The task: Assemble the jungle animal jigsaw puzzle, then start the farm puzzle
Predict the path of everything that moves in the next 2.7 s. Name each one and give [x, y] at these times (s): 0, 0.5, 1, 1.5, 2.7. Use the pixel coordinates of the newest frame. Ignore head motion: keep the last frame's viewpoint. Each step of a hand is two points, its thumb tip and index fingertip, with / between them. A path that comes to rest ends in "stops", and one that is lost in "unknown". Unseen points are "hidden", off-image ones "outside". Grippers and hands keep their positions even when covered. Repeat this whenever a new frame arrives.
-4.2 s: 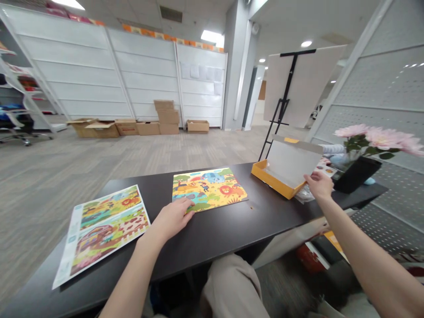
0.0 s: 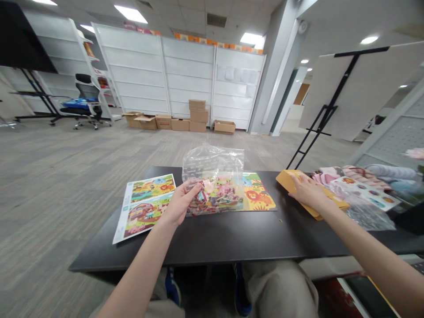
yellow puzzle box: [310, 194] [321, 194] [314, 194] stops
clear plastic bag: [214, 181] [217, 190] [210, 220] [204, 206] [216, 195]
left hand: [204, 185]/[203, 183] [202, 188]/[202, 186] [200, 198]/[201, 196] [185, 233]/[194, 198] [206, 193]/[203, 187]
right hand: [290, 190]/[291, 177] [300, 189]/[305, 180] [222, 189]/[218, 183] [206, 178]/[212, 184] [242, 177]/[237, 175]

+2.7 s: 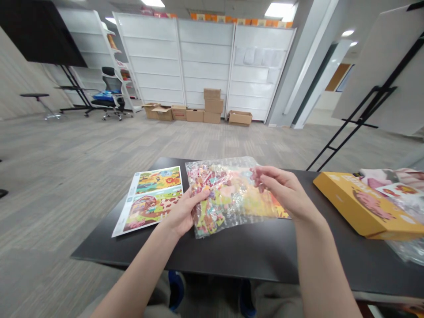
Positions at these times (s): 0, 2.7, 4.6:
clear plastic bag: [224, 196] [213, 201] hidden
right hand: [257, 176]/[251, 174] [223, 197]/[217, 180] [251, 192]/[250, 185]

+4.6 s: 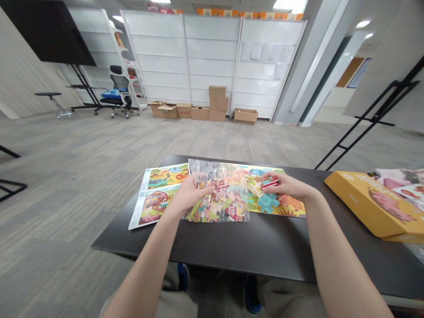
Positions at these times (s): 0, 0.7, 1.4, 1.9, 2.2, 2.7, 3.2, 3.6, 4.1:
bunch of teal and yellow puzzle pieces: [264, 192] [264, 195] hidden hidden hidden [265, 202] stops
bunch of red and brown puzzle pieces: hidden hidden hidden hidden [232, 184] [260, 183] [290, 192] [294, 193] [300, 197]
right hand: [262, 190]/[260, 183] [265, 194]/[265, 181] [229, 190]/[225, 184] [222, 200]/[219, 189] [235, 193]/[231, 182] [260, 183]/[262, 183] [285, 190]/[293, 188] [289, 193]/[295, 192] [251, 205]/[247, 202]

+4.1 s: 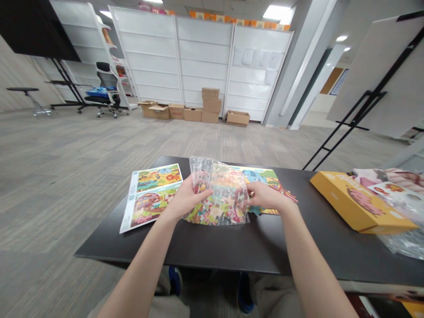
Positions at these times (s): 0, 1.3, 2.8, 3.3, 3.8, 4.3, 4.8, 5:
clear plastic bag: [218, 192] [188, 181] [239, 194] [244, 193] [237, 193] [182, 167] [195, 168] [216, 174]
bunch of red barn puzzle pieces: hidden [250, 184] hidden hidden hidden [235, 200] hidden hidden
bunch of green, brown and pink puzzle pieces: hidden hidden hidden hidden [238, 183] [253, 177] [221, 208] [222, 208]
left hand: [213, 191]/[209, 176] [186, 179]/[179, 167] [224, 180]/[227, 184] [226, 181]/[225, 176] [224, 189]/[223, 177] [172, 173]/[164, 162] [180, 172]/[175, 166] [198, 175]/[195, 170]
right hand: [242, 206]/[239, 202] [243, 187]/[246, 182] [224, 204]/[219, 195] unknown

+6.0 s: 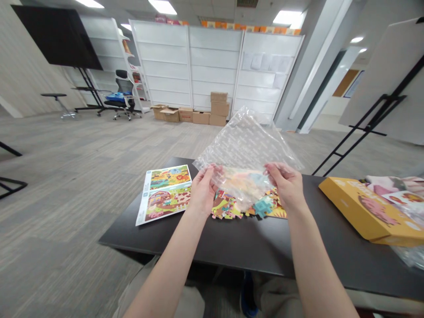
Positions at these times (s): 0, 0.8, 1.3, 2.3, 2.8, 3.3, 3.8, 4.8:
clear plastic bag: [246, 159] [252, 164] [340, 170] [400, 203] [394, 203] stops
bunch of red and brown puzzle pieces: [291, 201] [291, 201] [291, 201] [291, 201] [289, 199] [284, 198] stops
bunch of green, brown and pink puzzle pieces: [227, 207] [227, 207] [227, 207] [227, 207] [237, 205] [238, 204] [238, 204] [238, 212]
left hand: [214, 166]/[213, 166] [221, 164]/[213, 161] [228, 170]/[222, 163] [224, 182]/[220, 176] [245, 215]/[239, 193] [247, 199]/[238, 190] [245, 207]/[238, 194] [242, 235]/[244, 205]
right hand: [269, 166]/[266, 167] [284, 166]/[278, 165] [380, 170]/[375, 175] [410, 207]/[396, 200] [278, 185]/[279, 184] [278, 189]/[286, 188] [274, 190]/[284, 189] [280, 201]/[276, 196]

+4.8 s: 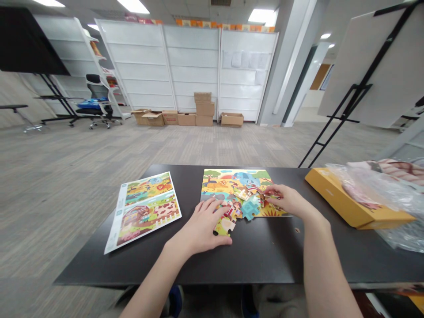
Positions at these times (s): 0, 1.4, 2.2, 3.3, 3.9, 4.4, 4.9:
bunch of red and brown puzzle pieces: [271, 195] [275, 215] [278, 224] [281, 234] [281, 234] [281, 234] [285, 239]
bunch of green, brown and pink puzzle pieces: [225, 218] [225, 214] [201, 214] [193, 228] stops
light green puzzle piece: [226, 227] [230, 240] stops
small bunch of yellow-green puzzle pieces: hidden hidden [282, 202] [279, 201] [303, 204] [301, 201] [301, 194]
left hand: [231, 244]/[231, 210] [235, 221]/[238, 209] [233, 218]/[235, 212] [264, 245]/[267, 233] [260, 245]/[257, 238] [258, 243]/[259, 237] [284, 247]/[281, 228]
right hand: [268, 199]/[265, 194] [261, 196]/[259, 191] [275, 212]/[278, 194] [275, 199]/[280, 197] [303, 195]/[308, 197] [302, 195]/[307, 188] [275, 204]/[274, 200]

